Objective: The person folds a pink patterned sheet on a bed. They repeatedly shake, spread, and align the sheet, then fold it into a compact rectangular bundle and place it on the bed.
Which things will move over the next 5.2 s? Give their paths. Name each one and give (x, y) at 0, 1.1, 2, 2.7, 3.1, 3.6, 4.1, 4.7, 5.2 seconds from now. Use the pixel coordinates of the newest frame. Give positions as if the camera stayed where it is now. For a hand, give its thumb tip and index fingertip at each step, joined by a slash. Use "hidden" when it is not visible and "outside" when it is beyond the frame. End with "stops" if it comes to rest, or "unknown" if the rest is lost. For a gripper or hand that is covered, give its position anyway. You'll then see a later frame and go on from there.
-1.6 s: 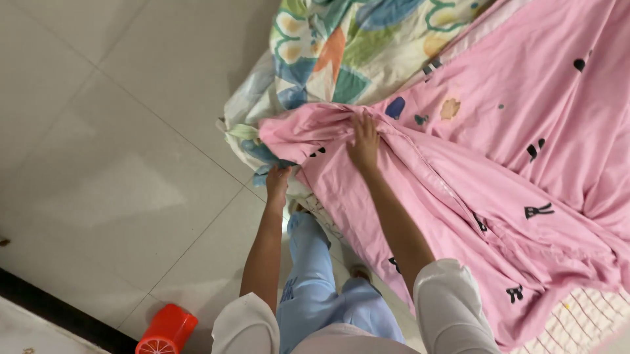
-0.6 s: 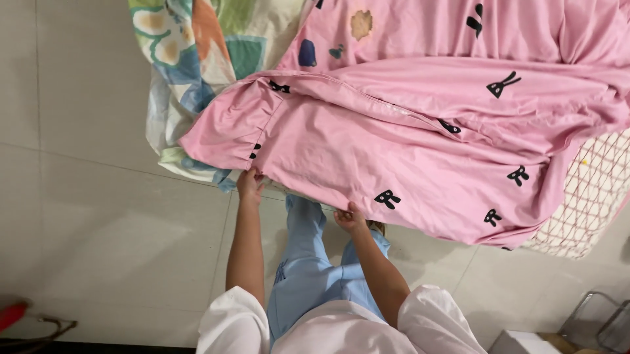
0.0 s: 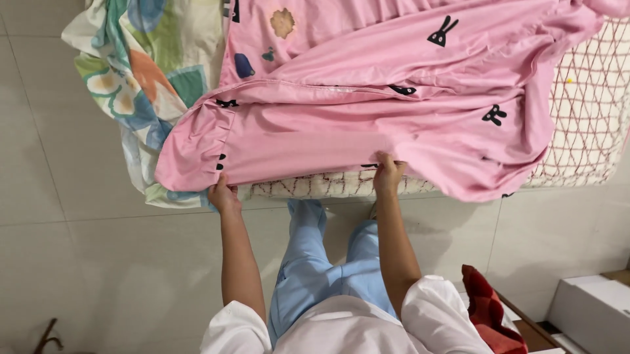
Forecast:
pink rabbit-print sheet: (364, 88) (367, 103) (351, 100) (395, 83) (399, 60) (427, 65) (421, 85) (469, 83) (512, 86)
left hand: (223, 174)/(219, 172) (216, 176)/(207, 175) (276, 187)/(250, 182) (385, 183)/(372, 169) (377, 140)/(374, 145) (391, 154)/(389, 151) (413, 170)/(390, 173) (523, 146)/(512, 144) (535, 155)/(542, 136)
right hand: (383, 155)/(387, 152) (364, 182)/(364, 179) (375, 204)/(373, 205) (453, 234)/(450, 232) (467, 187)/(457, 183) (565, 175)/(554, 163) (522, 200)/(515, 199) (522, 211)/(515, 204) (530, 202)/(524, 201)

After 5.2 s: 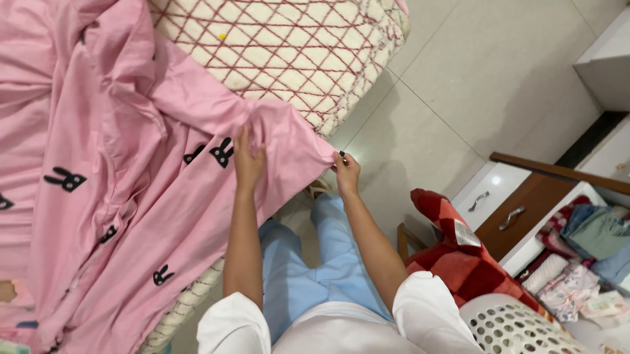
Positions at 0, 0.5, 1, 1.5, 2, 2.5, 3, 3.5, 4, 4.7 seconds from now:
pink rabbit-print sheet: (128, 177) (49, 264) (10, 339) outside (10, 302) (14, 296) (76, 272) (88, 278) (86, 274) (99, 267)
left hand: (262, 146)/(245, 128) (273, 223)/(235, 229) (240, 223)/(228, 209) (153, 344)/(155, 337) (141, 345)/(149, 341) outside/(137, 353) (131, 353)/(133, 350) outside outside outside
right hand: (338, 153)/(335, 156) (286, 170)/(290, 173) (153, 304)/(163, 299) outside outside outside (145, 349)/(137, 351) (205, 280)/(184, 263) (201, 253)/(201, 247) (210, 257)/(206, 250)

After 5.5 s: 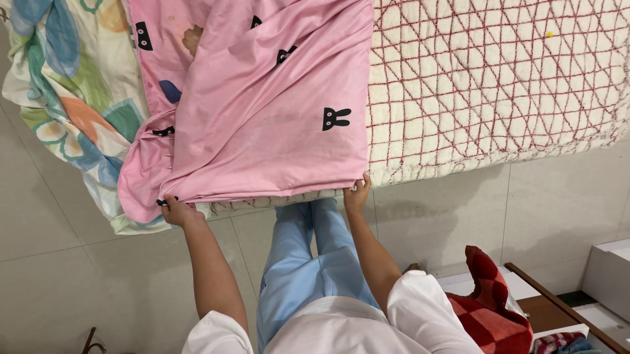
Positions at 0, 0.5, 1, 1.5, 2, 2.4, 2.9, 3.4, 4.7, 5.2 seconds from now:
pink rabbit-print sheet: (256, 98) (260, 96) (261, 86) (246, 51) (245, 122) (312, 295) (248, 343) outside outside outside
left hand: (166, 195)/(169, 194) (162, 197)/(166, 195) (148, 198)/(158, 199) (111, 176)/(121, 177) (82, 133)/(89, 132) (258, 242)/(260, 244) (118, 302)/(121, 299) outside outside outside
right hand: (346, 180)/(355, 172) (362, 173)/(365, 170) (364, 173)/(364, 170) (377, 174)/(388, 162) (428, 289)/(424, 271) outside outside outside outside outside

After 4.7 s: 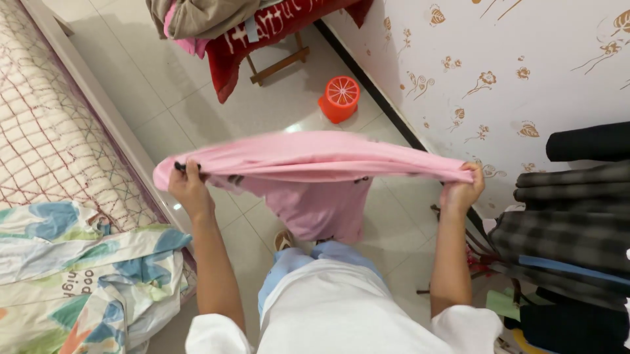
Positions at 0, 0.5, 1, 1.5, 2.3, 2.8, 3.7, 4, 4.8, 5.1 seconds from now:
pink rabbit-print sheet: (315, 172) (329, 172) (328, 196) (335, 172) (335, 177) (338, 179) (281, 190) (225, 193) outside outside
left hand: (189, 157)/(189, 157) (206, 157)/(207, 164) (229, 175)/(229, 181) (227, 144)/(232, 134) (241, 153)/(246, 147) (316, 172)/(307, 142) (249, 201)/(242, 194) (123, 230)/(121, 233) outside outside
right hand: (469, 167)/(466, 169) (484, 183)/(483, 186) (457, 199)/(458, 201) (471, 196)/(481, 177) (460, 172)/(466, 170) (397, 171)/(402, 161) (330, 191)/(327, 181) (328, 146)/(327, 145) outside outside

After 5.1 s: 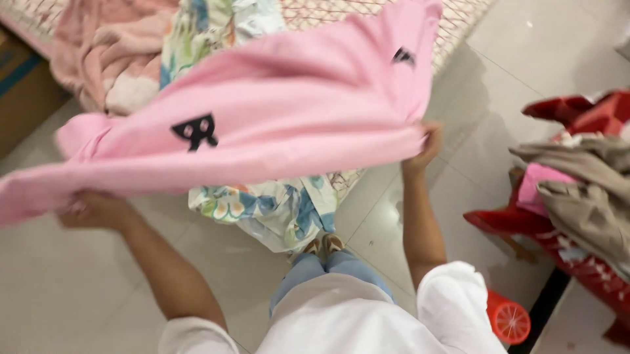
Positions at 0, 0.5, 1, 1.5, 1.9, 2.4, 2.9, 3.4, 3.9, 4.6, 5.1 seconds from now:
pink rabbit-print sheet: (276, 113) (280, 145) (258, 155) (252, 209) (272, 216) (287, 152) (311, 91) (299, 136) (321, 62) (295, 136) (315, 74)
left hand: (76, 163)/(80, 169) (270, 224)/(265, 218) (203, 231)/(194, 197) (166, 254)/(164, 239) (170, 281)/(171, 279) (228, 157)/(221, 156) (205, 132)/(213, 123) (195, 191)/(195, 191) (239, 51)/(237, 34) (204, 168)/(205, 171) (256, 36)/(262, 25)
right hand: (413, 134)/(419, 134) (305, 231)/(302, 196) (302, 224)/(299, 213) (343, 311)/(341, 302) (320, 340)/(319, 330) (346, 224)/(343, 221) (346, 211)/(348, 200) (315, 258)/(312, 247) (382, 151)/(390, 140) (306, 248)/(304, 244) (401, 136)/(400, 136)

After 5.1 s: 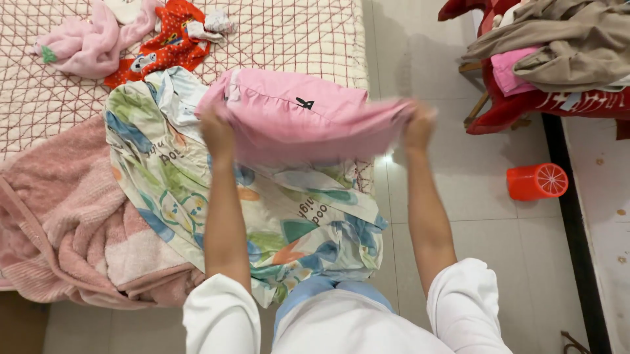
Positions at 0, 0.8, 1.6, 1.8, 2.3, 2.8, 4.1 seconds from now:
pink rabbit-print sheet: (300, 118) (312, 168) (307, 143) (312, 161) (314, 191) (354, 110) (325, 143)
left hand: (221, 125)/(218, 112) (238, 283)/(241, 276) (212, 223)/(211, 211) (242, 284)/(246, 274) (250, 307)/(254, 300) (196, 169)/(198, 158) (219, 176)/(218, 168)
right hand: (412, 115)/(409, 115) (412, 259)/(404, 252) (427, 202)/(424, 192) (407, 259)/(398, 251) (400, 293)/(392, 286) (495, 158)/(496, 147) (435, 168)/(431, 160)

